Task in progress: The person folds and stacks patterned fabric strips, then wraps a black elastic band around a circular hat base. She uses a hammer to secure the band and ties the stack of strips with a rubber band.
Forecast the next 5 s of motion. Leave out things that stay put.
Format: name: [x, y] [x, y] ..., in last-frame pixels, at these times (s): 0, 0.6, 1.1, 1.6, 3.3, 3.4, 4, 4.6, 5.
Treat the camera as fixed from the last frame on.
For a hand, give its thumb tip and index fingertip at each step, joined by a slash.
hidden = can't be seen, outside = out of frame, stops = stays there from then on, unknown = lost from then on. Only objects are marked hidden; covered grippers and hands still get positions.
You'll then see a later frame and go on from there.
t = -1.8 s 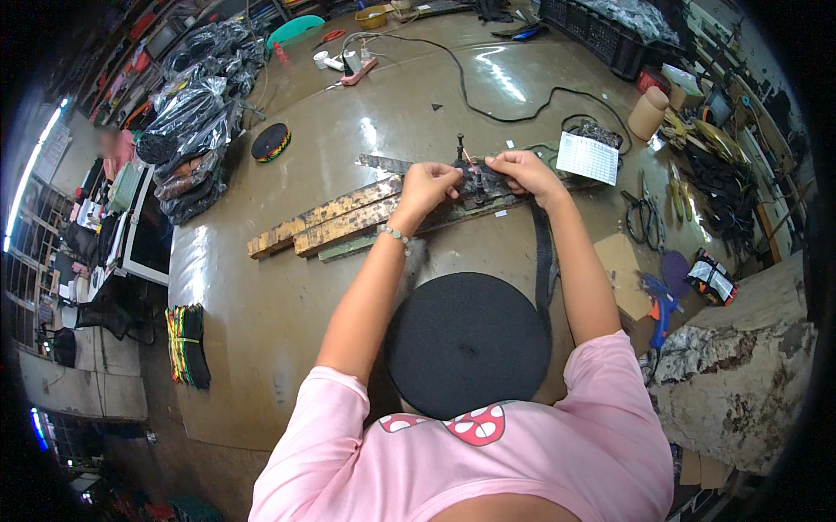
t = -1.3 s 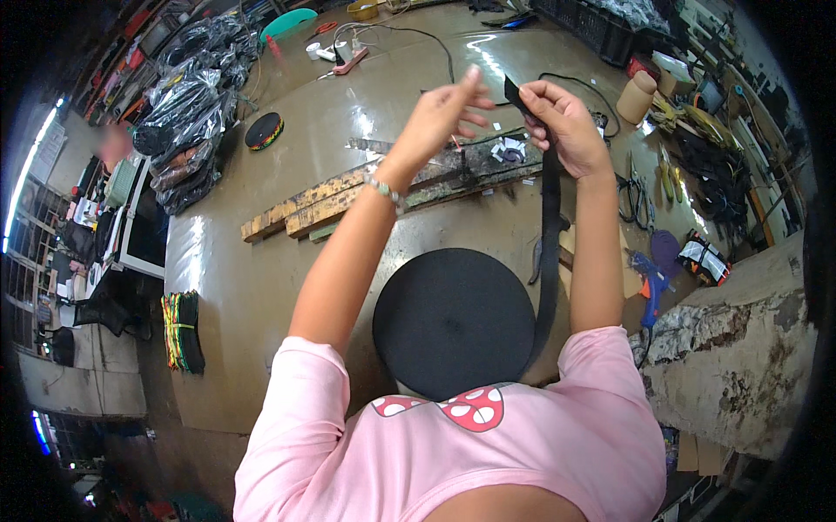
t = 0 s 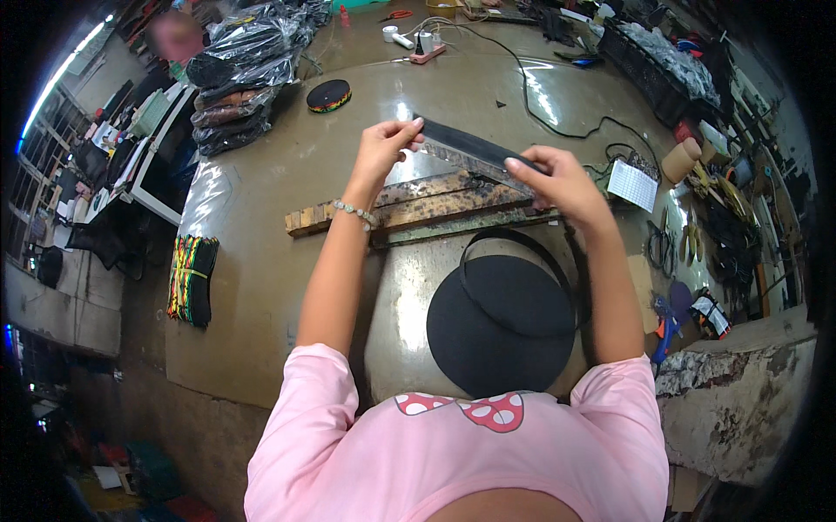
black webbing band from roll: [470, 145] [490, 160] [486, 166] [435, 145] [436, 153] [436, 153] [575, 225] [501, 127] [437, 154]
bunch of cut black webbing strips: hidden hidden hidden [445, 166] [438, 172] [439, 172] [477, 175] [467, 175] [445, 176]
left hand: [427, 124]/[427, 136] [426, 146]/[420, 161] [427, 148]/[421, 162] [420, 154]/[422, 153] [418, 149]/[425, 155] [423, 147]/[426, 156] stops
right hand: [508, 166]/[512, 174] [553, 162]/[561, 178] [555, 190]/[565, 203] [438, 140]/[442, 142] [439, 145]/[440, 146] [443, 148]/[443, 150] [563, 177]/[567, 190] [514, 137]/[512, 139] [440, 150]/[444, 150]

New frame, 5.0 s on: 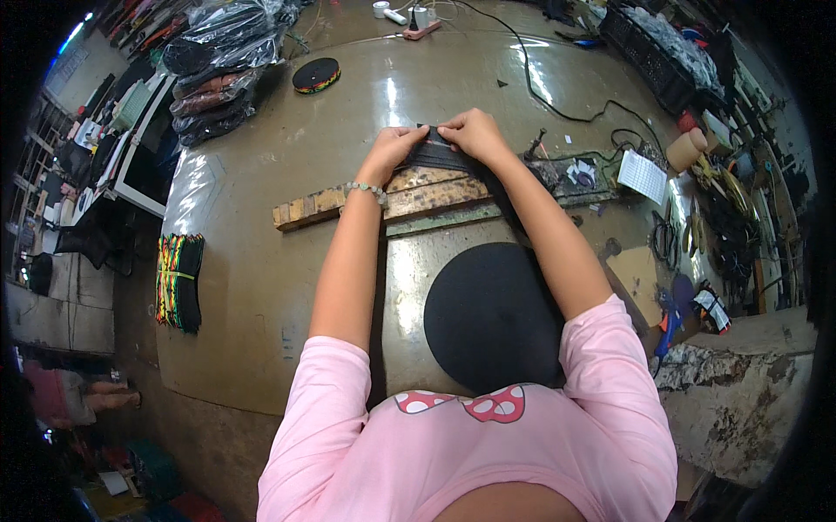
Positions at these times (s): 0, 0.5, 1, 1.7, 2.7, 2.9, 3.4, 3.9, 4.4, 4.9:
black webbing band from roll: [435, 136] [505, 145] [570, 222] [435, 136] [603, 239] [442, 120] [434, 135] [499, 151] [535, 131] [437, 138]
bunch of cut black webbing strips: [444, 159] [474, 162] [476, 156] [449, 157] [474, 155] [457, 159] [443, 160] [472, 160] [466, 160] [446, 162]
right hand: [438, 132]/[443, 132] [573, 157]/[581, 172] [569, 169]/[577, 178] [435, 131]/[443, 128] [575, 166]/[581, 175] [463, 119]/[462, 119] [447, 132]/[458, 129] [569, 174]/[572, 188] [549, 137]/[543, 144] [444, 133]/[452, 136]

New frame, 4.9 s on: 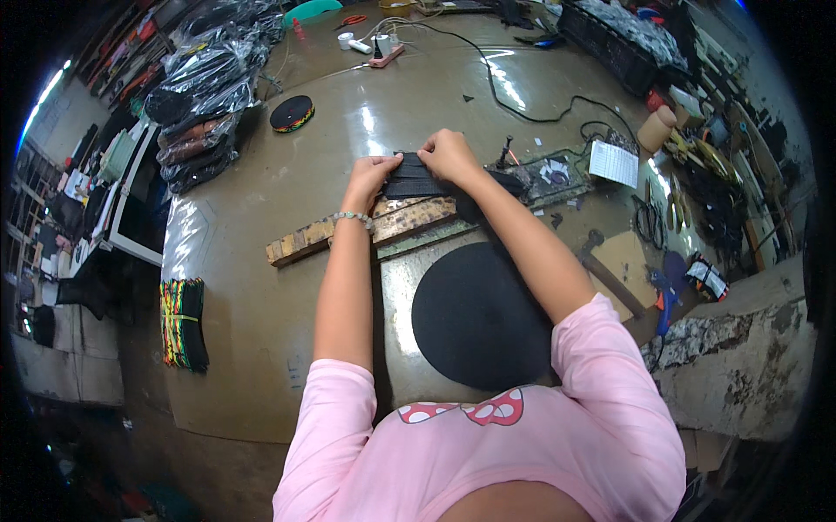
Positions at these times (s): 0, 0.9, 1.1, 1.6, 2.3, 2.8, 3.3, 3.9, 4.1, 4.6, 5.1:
black webbing band from roll: [411, 161] [552, 220] [558, 220] [540, 232] [496, 159] [473, 161] [472, 159] [553, 212] [472, 137] [407, 159] [470, 164]
bunch of cut black webbing strips: [425, 183] [449, 177] [449, 177] [450, 189] [450, 189] [450, 189] [450, 189] [448, 181] [444, 183] [424, 186] [453, 182]
left hand: [400, 154]/[401, 165] [397, 157]/[397, 168] [398, 157]/[396, 161] [436, 152]/[426, 149] [445, 132]/[445, 112] [404, 154]/[390, 151] [406, 158]/[402, 165] [406, 160]/[403, 166] [405, 167]/[402, 163] [403, 154]/[401, 169] [400, 155]/[397, 169]
right hand: [418, 155]/[426, 156] [530, 180]/[539, 192] [543, 174]/[550, 184] [536, 157]/[537, 157] [552, 193]/[528, 197] [551, 161]/[547, 169] [542, 155]/[544, 163] [544, 170]/[550, 179] [490, 140]/[485, 146] [411, 157]/[416, 151] [536, 168]/[541, 177]

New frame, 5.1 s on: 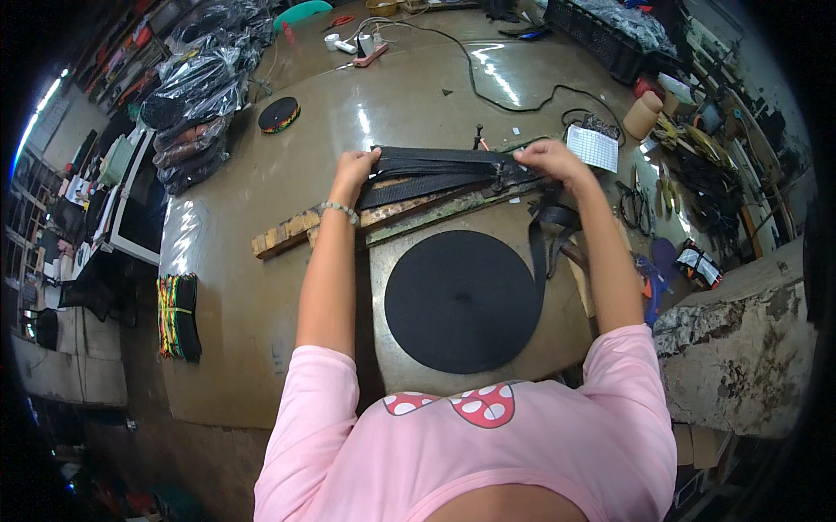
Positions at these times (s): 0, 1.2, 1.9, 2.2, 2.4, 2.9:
black webbing band from roll: [447, 155] [418, 146] [565, 225] [572, 232] [572, 231] [572, 222]
bunch of cut black webbing strips: [431, 174] [421, 172] [444, 164] [452, 158] [444, 162] [435, 174]
left hand: [381, 149]/[379, 163] [384, 149]/[381, 163] [399, 149]/[393, 158] [441, 182]/[425, 126] [450, 206]/[445, 145] [444, 194]/[429, 173]
right hand: [511, 156]/[519, 166] [445, 140]/[463, 137] [551, 157]/[552, 169] [576, 180]/[574, 186] [569, 178]/[570, 189] [569, 165]/[568, 168]

